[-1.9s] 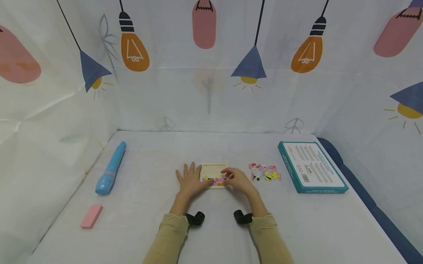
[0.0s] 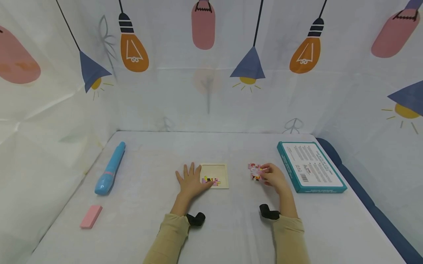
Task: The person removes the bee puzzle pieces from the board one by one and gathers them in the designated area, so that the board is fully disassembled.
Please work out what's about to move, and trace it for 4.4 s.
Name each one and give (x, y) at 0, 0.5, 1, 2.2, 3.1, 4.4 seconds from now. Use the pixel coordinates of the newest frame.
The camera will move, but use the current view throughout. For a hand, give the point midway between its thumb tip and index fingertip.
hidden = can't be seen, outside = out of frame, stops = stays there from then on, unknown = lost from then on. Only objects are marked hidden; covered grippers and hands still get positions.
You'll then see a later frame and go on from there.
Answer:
pink and orange corner puzzle piece: (260, 173) (274, 184) stops
pink striped edge puzzle piece: (215, 181) (215, 181) (215, 181) (215, 181) (215, 181) (260, 182)
right hand: (263, 173) (278, 184) (280, 184) (231, 175) (216, 185) (265, 184)

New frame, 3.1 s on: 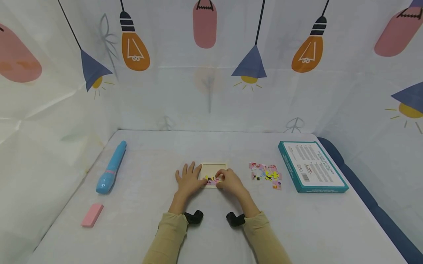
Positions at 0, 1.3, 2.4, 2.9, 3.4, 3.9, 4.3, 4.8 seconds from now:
pink striped edge puzzle piece: (215, 180) (261, 182) (266, 184) stops
right hand: (217, 184) (266, 184) (257, 167) (230, 168) (211, 178) (207, 183) (207, 182) (214, 175)

